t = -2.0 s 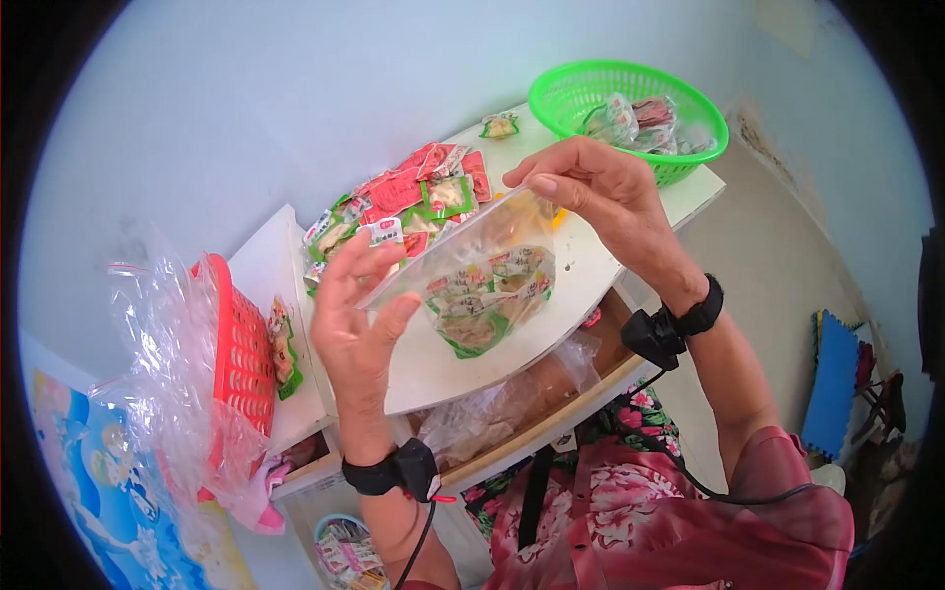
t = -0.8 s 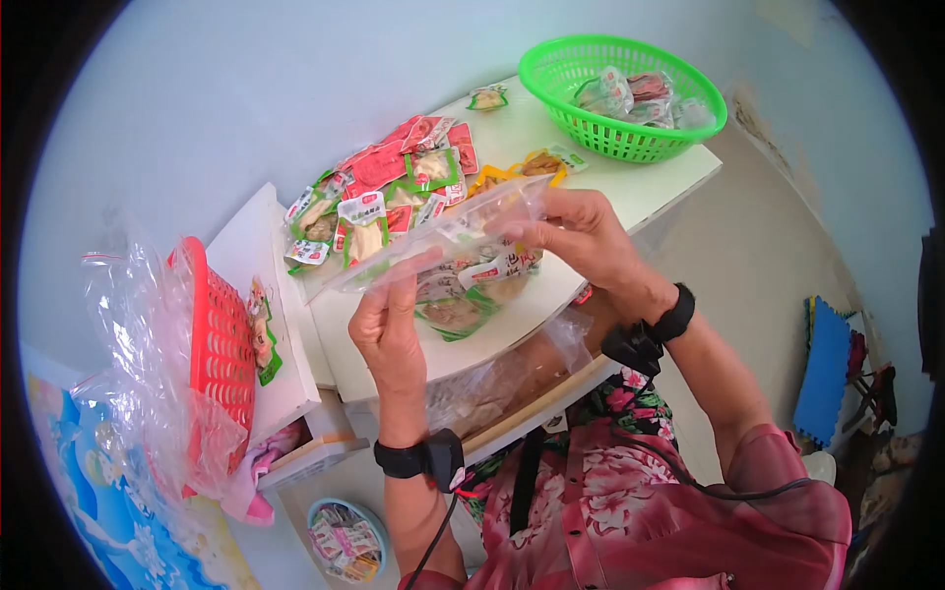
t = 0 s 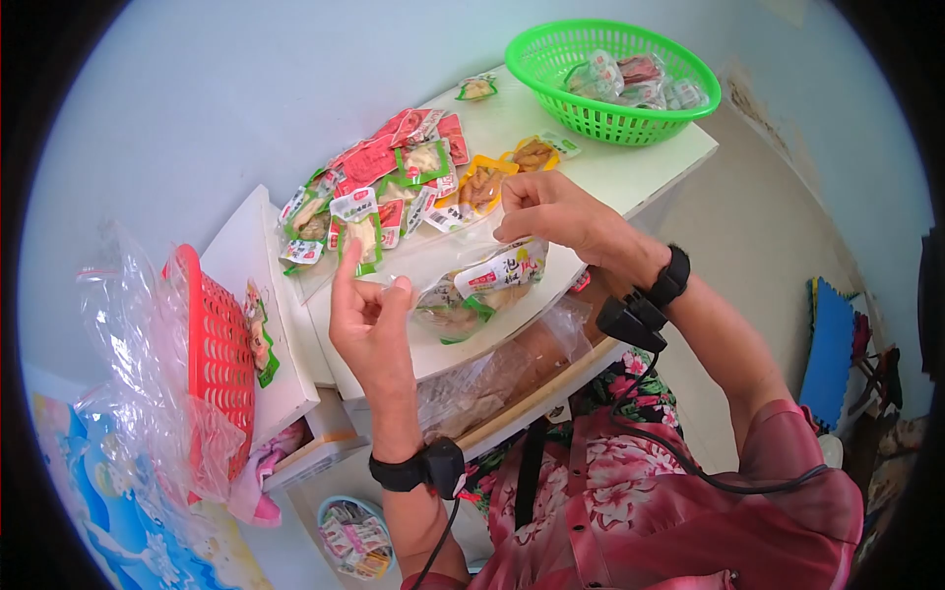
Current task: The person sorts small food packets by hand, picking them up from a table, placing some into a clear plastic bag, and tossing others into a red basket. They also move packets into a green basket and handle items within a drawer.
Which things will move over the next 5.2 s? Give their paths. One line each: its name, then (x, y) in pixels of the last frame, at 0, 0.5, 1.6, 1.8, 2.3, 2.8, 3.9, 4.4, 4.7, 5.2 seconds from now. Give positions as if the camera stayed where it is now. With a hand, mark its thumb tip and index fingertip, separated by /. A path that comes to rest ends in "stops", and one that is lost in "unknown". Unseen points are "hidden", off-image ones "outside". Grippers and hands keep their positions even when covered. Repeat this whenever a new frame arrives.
clear zip bag of green packets: (470, 283) (478, 284) (506, 131) (552, 23) (571, 64) stops
bunch of empty clear plastic bags: (145, 376) (145, 376) (145, 376) (145, 376) (145, 376) (145, 376) (145, 376) (145, 376) (159, 353) (173, 344)
left hand: (398, 283)/(352, 246) (475, 314)/(447, 248) (465, 332)/(391, 264) (461, 330)/(397, 264) (461, 332)/(408, 266) (446, 322)/(420, 273) (429, 434)/(412, 408) (182, 398)/(81, 364) (194, 393)/(129, 307) (213, 356)/(200, 313)
right hand: (495, 232)/(524, 222) (503, 230)/(520, 227) (528, 88)/(539, 109) (583, 3)/(595, 26) (585, 53)/(592, 55) (579, 48)/(604, 48) (568, 342)/(570, 346) stops

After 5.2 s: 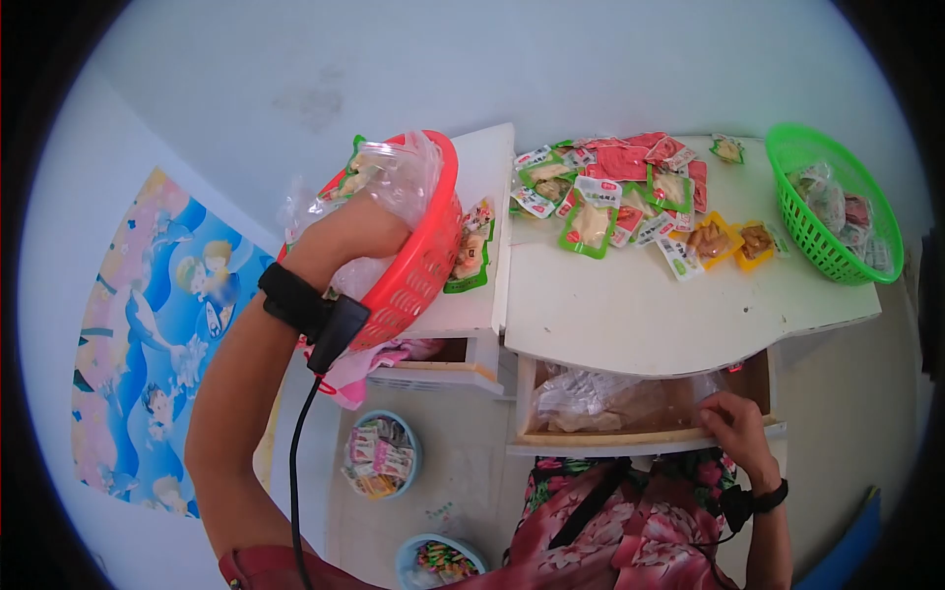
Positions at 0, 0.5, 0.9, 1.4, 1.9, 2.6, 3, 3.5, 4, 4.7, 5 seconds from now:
bunch of empty clear plastic bags: (376, 206) (304, 207) (254, 168) (617, 379) (631, 413) (638, 397) (635, 395) (666, 400) (638, 403) stops
left hand: (415, 240)/(418, 197) (313, 169)/(300, 168) (217, 149)/(229, 126) (634, 382)/(638, 361) (634, 427)/(647, 414) (630, 426)/(637, 380) (634, 429)/(633, 414) (648, 431)/(652, 406) (709, 466)/(721, 448) (776, 496)/(783, 468) (784, 497)/(788, 473)
right hand: (708, 414)/(705, 412) (705, 418)/(705, 412) (703, 418)/(706, 413) (710, 419)/(710, 412) (731, 420)/(730, 400) (667, 429)/(676, 423) (684, 403)/(688, 406) (833, 339)/(815, 327) (837, 322)/(833, 299) (859, 364)/(857, 328) (855, 377)/(852, 344)

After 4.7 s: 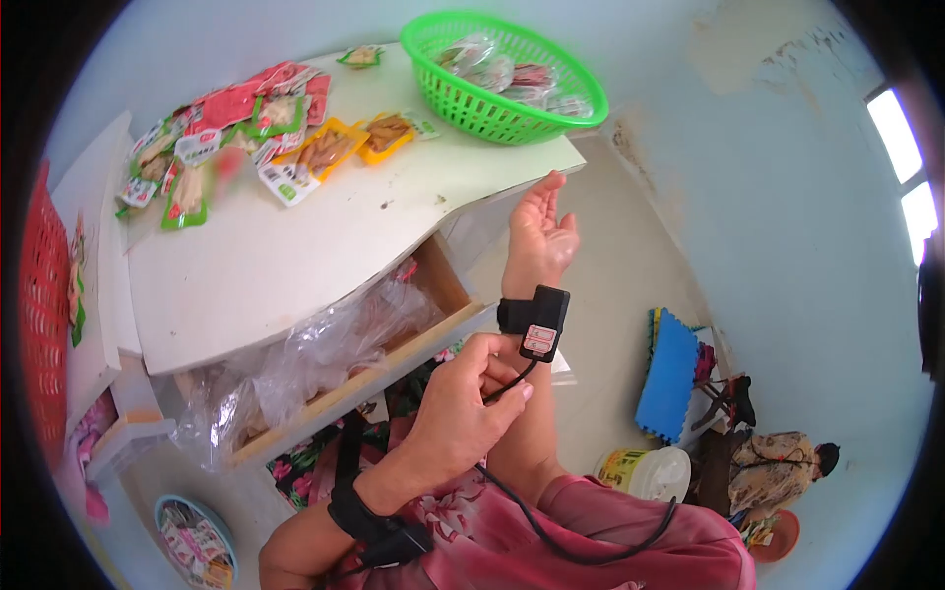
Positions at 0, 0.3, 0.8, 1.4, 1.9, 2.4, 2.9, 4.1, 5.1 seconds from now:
clear zip bag with red seal line: hidden hidden hidden hidden hidden hidden hidden (291, 289) (287, 320)
left hand: (528, 388)/(517, 354) (542, 384)/(529, 356) (539, 382)/(525, 356) (447, 415)/(449, 396) (418, 455)/(417, 442) (369, 495)/(381, 457) (313, 342)/(283, 310) (136, 338)/(171, 311) (162, 324)/(203, 323)
right hand: (572, 214)/(554, 179) (572, 227)/(554, 198) (563, 229)/(544, 200) (468, 338)/(383, 345) outside unknown

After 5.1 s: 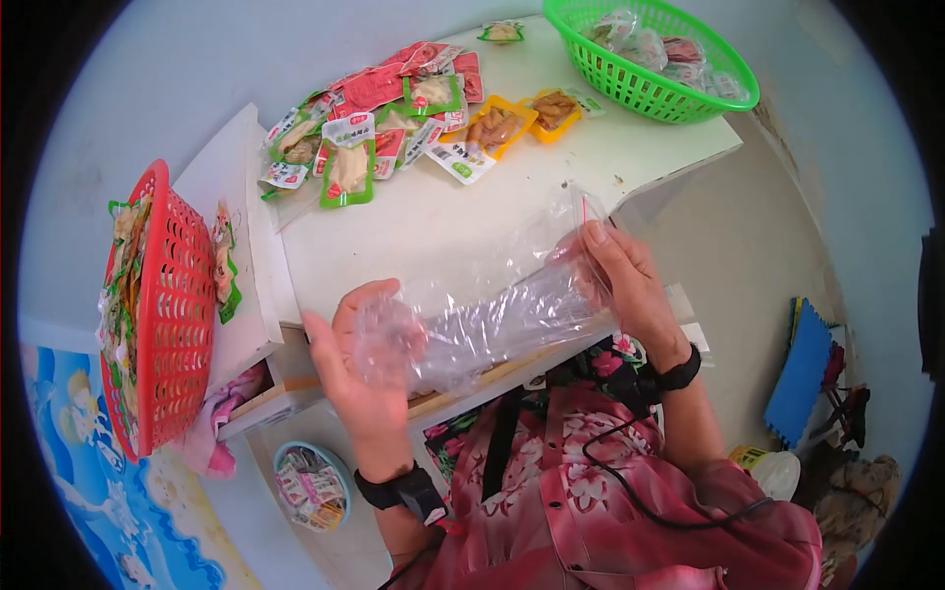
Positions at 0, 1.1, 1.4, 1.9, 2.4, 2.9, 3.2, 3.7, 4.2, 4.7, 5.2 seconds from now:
clear zip bag with red seal line: (484, 302) (463, 259) (457, 252) (423, 248) (437, 240) (382, 255) (385, 263) (386, 264) (402, 257) (392, 256) (420, 229)
yellow snack packet: (484, 136) (484, 136) (484, 136) (484, 136) (484, 136) (484, 136) (484, 136) (495, 121) (569, 191) (580, 199) (595, 203)
left hand: (345, 306)/(389, 303) (349, 281)/(372, 284) (357, 268)/(373, 271) (315, 246)/(315, 246) (342, 260)/(327, 236) (444, 244)/(446, 251) (442, 249)/(447, 255) (443, 255)/(446, 260) (465, 255)/(463, 255) (470, 265)/(463, 258) (520, 258)/(499, 220)
right hand: (588, 229)/(556, 263) (553, 221)/(559, 209) (528, 238)/(544, 219) (532, 228)/(543, 217) (528, 233)/(536, 191) (472, 277)/(462, 257) (496, 168)/(497, 156) (502, 172)/(497, 161) (640, 222)/(643, 199) (625, 207)/(621, 208) (647, 229)/(653, 227)

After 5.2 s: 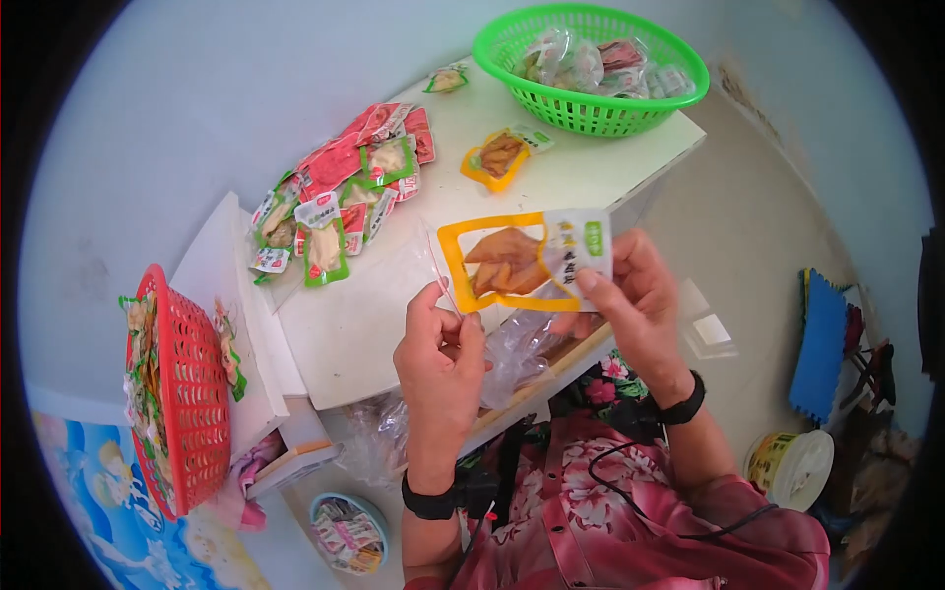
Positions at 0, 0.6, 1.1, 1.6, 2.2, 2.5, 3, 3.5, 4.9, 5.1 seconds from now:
clear zip bag with red seal line: (387, 302) (433, 301) (389, 339) (392, 344) (391, 339) (390, 336) (389, 339) (389, 339) (393, 331) (395, 330)
yellow snack packet: (524, 261) (440, 308) (386, 362) (385, 365) (382, 366) (383, 366) (389, 361) (389, 361) (382, 363) (383, 365)
yellow snack packet: (503, 155) (503, 155) (503, 155) (503, 155) (503, 155) (496, 164) (499, 189) (535, 349) (533, 277) (505, 300)
left hand: (472, 319)/(449, 287) (489, 314)/(481, 281) (459, 315)/(436, 272) (462, 332)/(442, 294) (458, 328)/(444, 296) (458, 328)/(445, 298) (457, 325)/(415, 298) (493, 347)/(487, 350) (465, 327)/(460, 328) (467, 330)/(463, 327)
right hand: (583, 274)/(592, 268) (499, 300)/(504, 309) (468, 326)/(466, 321) (499, 303)/(483, 301) (550, 162)/(522, 145) (524, 162)/(484, 148) (495, 196)/(484, 178) (540, 354)/(519, 311) (559, 275)/(550, 278) (521, 286)/(521, 291)

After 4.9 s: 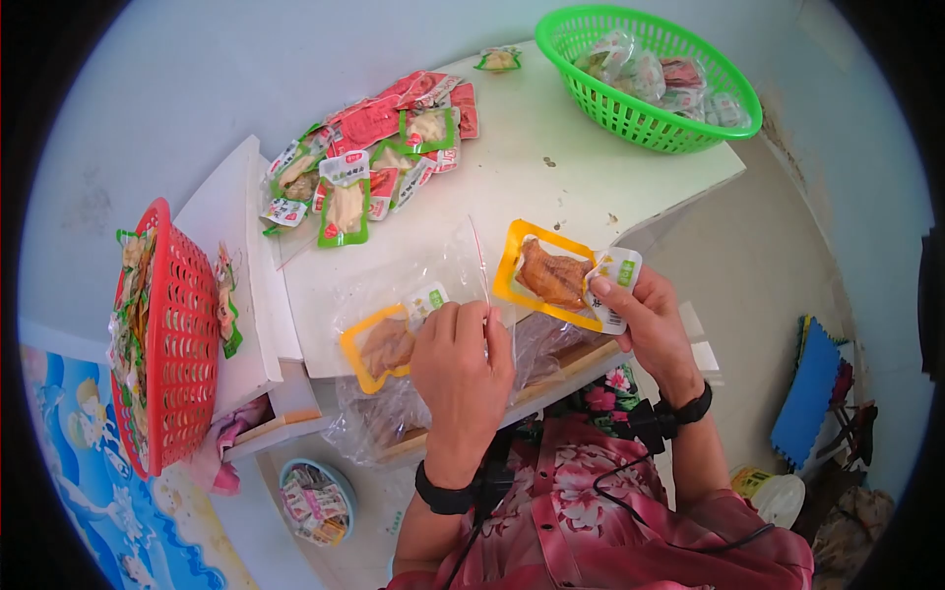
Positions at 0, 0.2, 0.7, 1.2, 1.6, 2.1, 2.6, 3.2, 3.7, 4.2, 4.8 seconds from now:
clear zip bag with red seal line: (411, 307) (415, 307) (434, 305) (421, 301) (425, 300) (434, 293) (435, 298) (435, 296) (431, 299) stops
yellow snack packet: (393, 339) (395, 342) (389, 354) (429, 335) (435, 328) stops
yellow snack packet: (565, 276) (535, 294) (427, 292) (403, 285) stops
small green snack packet: (499, 59) (499, 59) (499, 59) (499, 59) (499, 59) (499, 59) (491, 58) (476, 55) (483, 76) (492, 110) (492, 110)
green packet with white label: (344, 199) (344, 199) (344, 199) (344, 199) (344, 199) (344, 199) (344, 199) (344, 199) (344, 199) (344, 199) (349, 240)
left hand: (492, 315)/(488, 316) (497, 319)/(495, 316) (495, 335)/(478, 304) (388, 343)/(315, 293) (387, 332)/(365, 286) (385, 330)/(372, 293) (388, 329)/(370, 292) (389, 326)/(369, 290) (372, 326)/(338, 284) (350, 326)/(308, 284) (367, 326)/(330, 285)
right hand: (598, 280)/(585, 280) (561, 284)/(556, 288) (469, 289)/(460, 271) (463, 273)/(446, 242) (468, 261)/(442, 254) (492, 131)/(489, 135) (512, 86)/(501, 71) (485, 87)/(491, 73) (408, 113)/(410, 103) (332, 167)/(318, 159) (353, 184)/(338, 176)

